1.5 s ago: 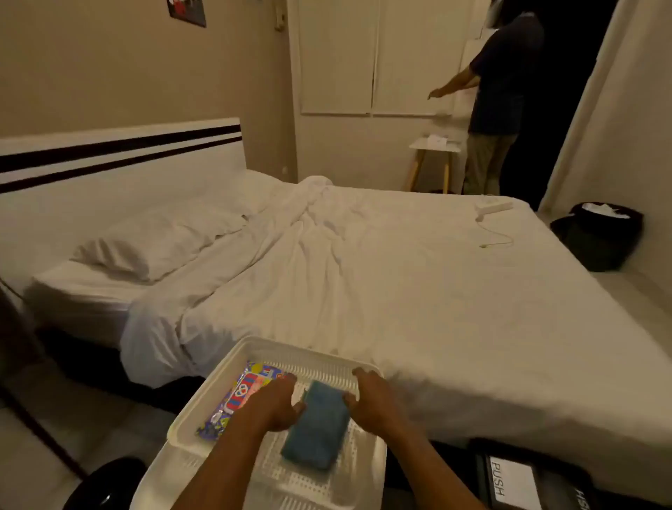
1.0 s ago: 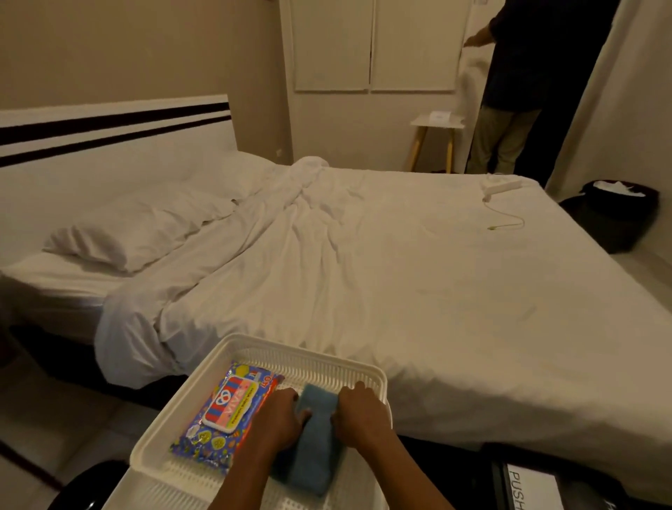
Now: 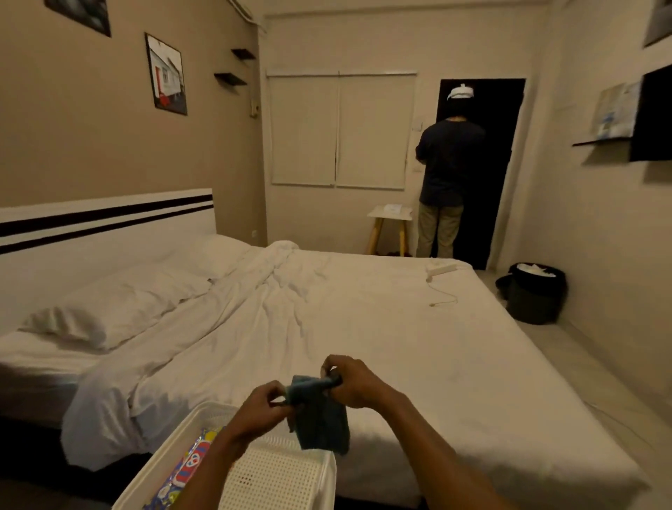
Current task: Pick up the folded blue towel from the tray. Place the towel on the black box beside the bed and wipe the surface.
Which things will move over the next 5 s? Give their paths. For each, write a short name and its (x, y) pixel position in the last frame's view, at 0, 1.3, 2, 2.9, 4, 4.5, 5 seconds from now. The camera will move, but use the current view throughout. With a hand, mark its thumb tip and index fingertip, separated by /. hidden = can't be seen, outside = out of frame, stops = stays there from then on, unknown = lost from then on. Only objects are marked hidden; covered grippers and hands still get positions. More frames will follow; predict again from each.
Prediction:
folded blue towel: (318, 414) outside outside outside outside outside outside
left hand: (296, 411)/(291, 405) (530, 489)/(526, 480) outside outside outside outside/(452, 507) outside/(450, 508)
right hand: (329, 393)/(322, 379) (577, 497)/(573, 479) outside outside outside outside outside

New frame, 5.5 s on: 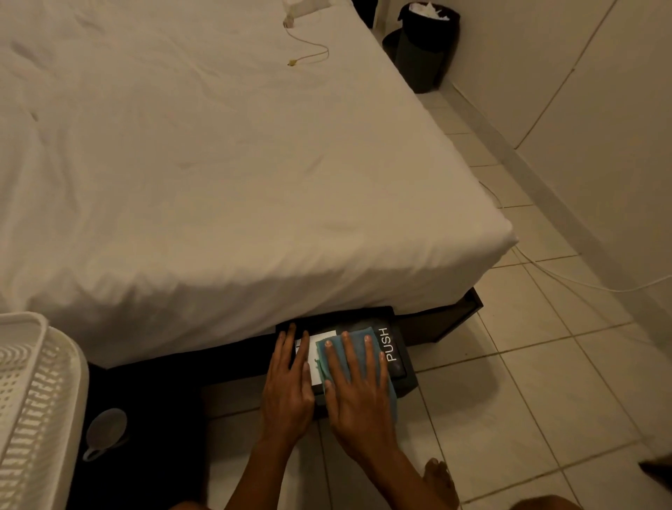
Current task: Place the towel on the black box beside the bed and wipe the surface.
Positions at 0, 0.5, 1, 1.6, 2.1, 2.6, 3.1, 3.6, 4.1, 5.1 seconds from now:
folded blue towel: (355, 370) (350, 375) (358, 365) (366, 358) (372, 361) (374, 357) (383, 348) (384, 350) (392, 349) (385, 348)
left hand: (306, 363)/(303, 331) (306, 367)/(303, 330) (305, 366)/(303, 329) (327, 352)/(318, 318) stops
right hand: (328, 381)/(336, 342) (321, 388)/(330, 349) (342, 375)/(349, 337) (343, 368)/(360, 330) (359, 362)/(365, 327) (348, 361)/(356, 326) (369, 351)/(376, 320) (360, 352)/(370, 318) (366, 356)/(389, 319) (367, 358)/(373, 322)

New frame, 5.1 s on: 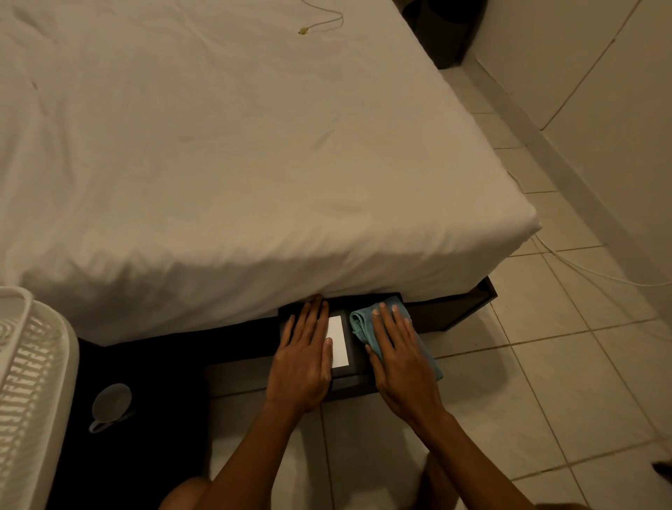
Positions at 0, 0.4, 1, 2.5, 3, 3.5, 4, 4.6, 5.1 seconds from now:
folded blue towel: (391, 336) (391, 339) (396, 351) (414, 348) (408, 322) (408, 330) (407, 368) (396, 335) (392, 369)
right hand: (370, 346)/(379, 309) (364, 335)/(377, 304) (376, 356)/(382, 318) (391, 342)/(400, 313) (393, 317)/(399, 295) (395, 327)/(405, 300) (383, 377)/(388, 337) (378, 346)/(372, 307) (368, 385)/(366, 343)

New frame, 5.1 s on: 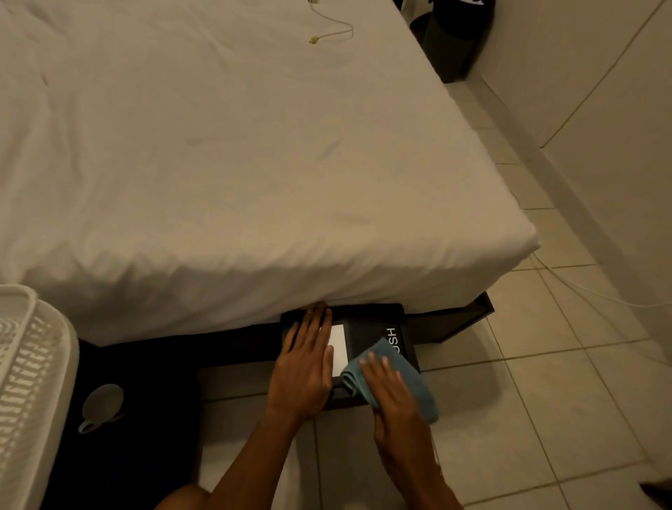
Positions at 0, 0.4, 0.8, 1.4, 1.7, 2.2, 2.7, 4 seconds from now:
folded blue towel: (390, 381) (386, 365) (386, 358) (382, 335) (379, 325) (389, 350) (392, 368) (390, 341)
right hand: (365, 396)/(365, 354) (371, 382)/(359, 342) (369, 374)/(353, 339) (379, 360)/(348, 329) (373, 344)/(344, 317) (381, 376)/(355, 347) (382, 394)/(356, 364) (375, 352)/(368, 317)

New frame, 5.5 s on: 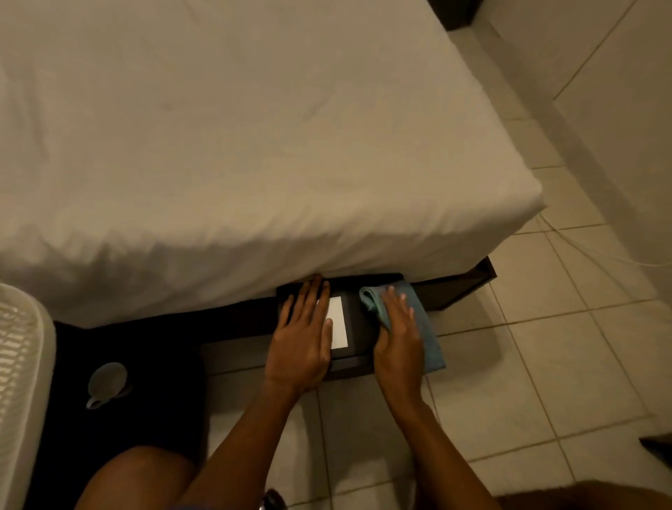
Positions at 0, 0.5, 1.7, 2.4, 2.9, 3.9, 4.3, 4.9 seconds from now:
folded blue towel: (403, 325) (398, 351) (401, 334) (398, 330) (402, 317) (387, 311) (389, 320) (411, 307)
right hand: (383, 326)/(388, 293) (377, 364)/(384, 324) (393, 339)/(388, 303) (384, 339)/(376, 304) (381, 324)/(373, 292) (370, 323)/(354, 291) (367, 335)/(354, 303) (396, 311)/(395, 277)

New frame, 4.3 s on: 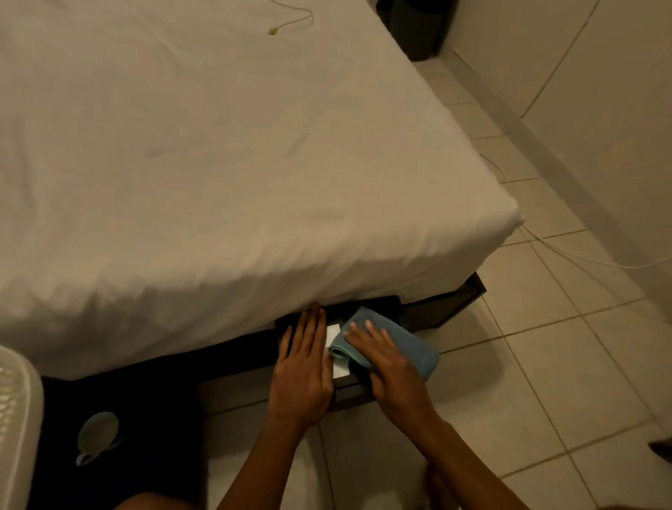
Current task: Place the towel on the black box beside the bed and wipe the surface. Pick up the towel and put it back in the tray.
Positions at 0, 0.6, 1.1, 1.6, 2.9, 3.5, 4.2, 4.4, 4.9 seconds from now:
folded blue towel: (383, 345) (405, 329) (403, 367) (390, 363) (382, 357) (391, 355) (34, 322) hidden outside
left hand: (327, 350)/(320, 313) (329, 349)/(321, 311) (329, 348)/(320, 311) (328, 347)/(321, 310) (373, 324)/(343, 323) (370, 345)/(366, 327) unknown
right hand: (363, 362)/(347, 330) (390, 335)/(386, 301) (378, 379)/(378, 341) (367, 368)/(362, 327) (372, 319)/(395, 315) (400, 322)/(391, 312) (68, 125)/(39, 76) unknown

